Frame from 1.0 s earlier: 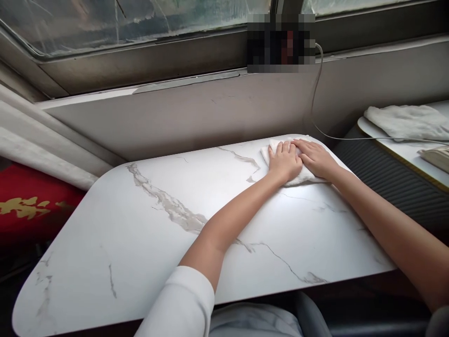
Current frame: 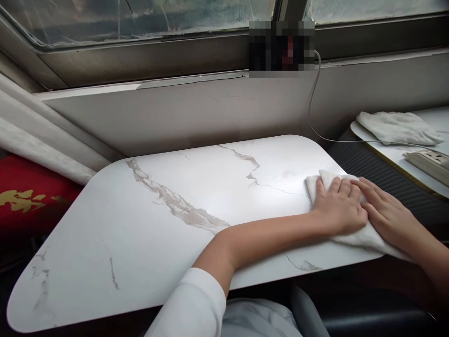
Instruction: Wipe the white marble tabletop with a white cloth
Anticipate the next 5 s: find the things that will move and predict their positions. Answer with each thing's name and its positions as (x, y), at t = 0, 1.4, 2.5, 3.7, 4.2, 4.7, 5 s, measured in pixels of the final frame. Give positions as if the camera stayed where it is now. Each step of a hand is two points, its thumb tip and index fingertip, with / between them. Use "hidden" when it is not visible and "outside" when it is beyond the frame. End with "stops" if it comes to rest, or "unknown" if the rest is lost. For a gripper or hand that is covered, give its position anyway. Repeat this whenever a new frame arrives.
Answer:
white wiping cloth: (352, 212) (362, 242) (282, 154) (270, 198) (245, 157) (244, 156) (251, 194)
left hand: (364, 202)/(357, 184) (377, 238)/(367, 211) (280, 147)/(279, 139) (272, 191)/(270, 175) (244, 150)/(243, 141) (243, 149)/(242, 141) (252, 186)/(249, 170)
right hand: (361, 200)/(348, 178) (372, 238)/(369, 208) (285, 146)/(278, 138) (276, 187)/(269, 173) (249, 148)/(243, 140) (248, 148)/(243, 139) (255, 183)/(250, 168)

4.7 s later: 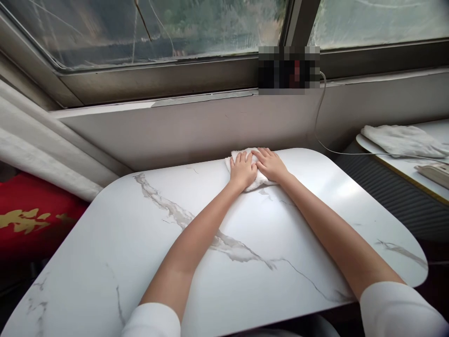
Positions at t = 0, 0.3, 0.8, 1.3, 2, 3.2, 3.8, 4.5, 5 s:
white wiping cloth: (254, 169) (265, 209) (272, 268) (233, 182) (230, 187) (208, 177) (208, 175) (194, 290) (176, 201)
left hand: (253, 163)/(251, 154) (266, 201)/(261, 184) (276, 261)/(271, 228) (233, 175)/(232, 164) (228, 181)/(228, 169) (208, 171)/(209, 161) (207, 170)/(205, 161) (191, 273)/(196, 241) (172, 188)/(176, 179)
right hand: (258, 162)/(252, 153) (269, 198)/(262, 182) (277, 253)/(267, 223) (237, 172)/(232, 163) (233, 178)/(230, 167) (213, 170)/(210, 162) (212, 168)/(211, 160) (197, 279)/(193, 242) (176, 194)/(175, 179)

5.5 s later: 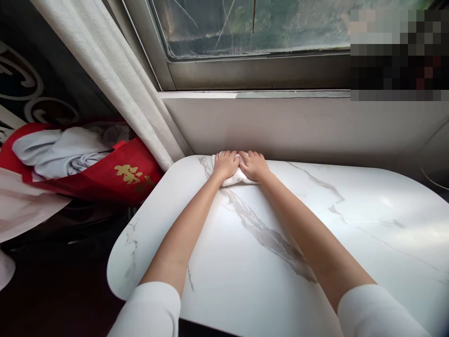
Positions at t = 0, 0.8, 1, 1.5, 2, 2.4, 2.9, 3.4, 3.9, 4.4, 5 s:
white wiping cloth: (237, 168) (241, 249) (234, 291) (205, 227) (216, 170) (215, 165) (215, 184) (186, 277) (171, 220) (194, 173) (197, 165)
left hand: (236, 157)/(237, 155) (241, 232)/(243, 211) (234, 267)/(238, 237) (207, 211)/(210, 196) (216, 160)/(218, 155) (217, 154)/(218, 153) (216, 173)/(218, 165) (187, 253)/(194, 227) (171, 205)/(178, 193) (194, 160)/(200, 157) (197, 154)/(202, 151)
right hand: (240, 161)/(239, 154) (245, 245)/(244, 215) (238, 288)/(236, 247) (208, 224)/(210, 199) (219, 165)/(219, 156) (220, 157)/(221, 154) (219, 180)/(221, 166) (185, 276)/(194, 236) (170, 215)/(177, 193) (197, 167)/(200, 159) (198, 159)/(201, 154)

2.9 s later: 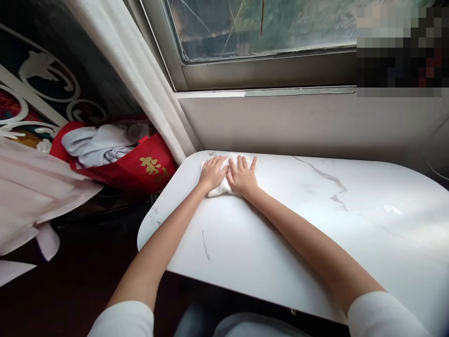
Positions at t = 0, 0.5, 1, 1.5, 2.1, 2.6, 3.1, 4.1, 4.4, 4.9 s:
white wiping cloth: (224, 176) (202, 250) (186, 206) (205, 166) (207, 160) (188, 191) (170, 253) (220, 168) (220, 166) (223, 188)
left hand: (225, 166)/(226, 159) (202, 231)/(208, 212) (187, 192)/(191, 183) (205, 155)/(210, 153) (207, 149)/(211, 147) (189, 180)/(194, 173) (163, 241)/(173, 218) (219, 158)/(222, 153) (220, 157)/(222, 151) (222, 178)/(224, 169)
right hand: (228, 172)/(230, 159) (202, 249)/(208, 217) (186, 200)/(191, 183) (208, 160)/(210, 154) (209, 153)/(210, 149) (187, 189)/(194, 174) (162, 258)/(168, 225) (221, 163)/(220, 155) (222, 161)/(220, 154) (224, 185)/(224, 172)

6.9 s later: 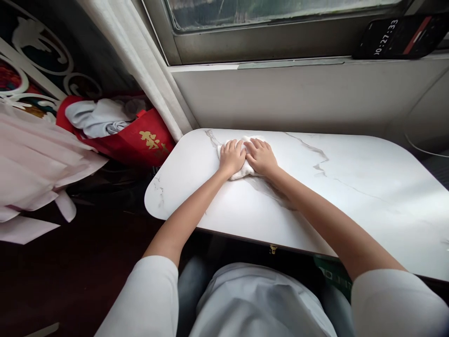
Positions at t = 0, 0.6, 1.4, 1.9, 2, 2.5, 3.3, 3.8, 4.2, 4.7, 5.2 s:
white wiping cloth: (245, 158) (261, 221) (267, 146) (269, 139) (269, 140) (286, 184) (297, 166) (295, 144) (296, 149) (309, 192) (317, 210)
left hand: (243, 149)/(243, 142) (263, 213)/(265, 193) (267, 137)/(271, 131) (269, 129)/(271, 127) (270, 131)/(273, 128) (289, 175)/(287, 162) (300, 156)/(302, 147) (295, 135)/(296, 130) (298, 141)/(299, 135) (315, 184)/(312, 169) (328, 202)/(322, 183)
right hand: (247, 153)/(244, 144) (265, 223)/(260, 195) (272, 141)/(267, 133) (274, 130)/(271, 128) (275, 133)/(272, 130) (292, 182)/(286, 166) (305, 162)/(297, 152) (300, 139)/(292, 133) (304, 145)/(297, 137) (318, 190)/(310, 173) (329, 208)/(320, 184)

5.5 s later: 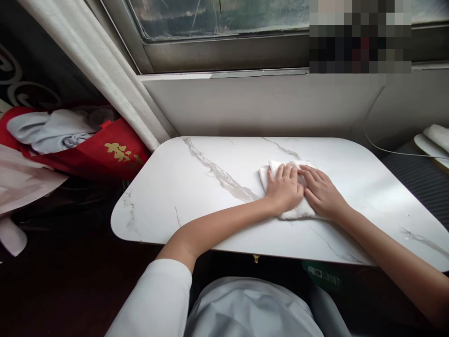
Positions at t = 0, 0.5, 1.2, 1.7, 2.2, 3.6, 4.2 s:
white wiping cloth: (293, 190) (296, 165) (298, 148) (323, 197) (350, 236) (329, 148) (380, 190)
left hand: (299, 182)/(296, 168) (298, 156)/(296, 148) (300, 141)/(300, 135) (332, 189)/(325, 174) (366, 229)/(359, 207) (333, 138)/(330, 134) (394, 182)/(385, 169)
right hand: (303, 187)/(292, 171) (303, 158)/(293, 151) (306, 143)/(298, 138) (335, 193)/(324, 179) (367, 236)/(355, 210) (338, 141)/(329, 135) (394, 187)/(383, 174)

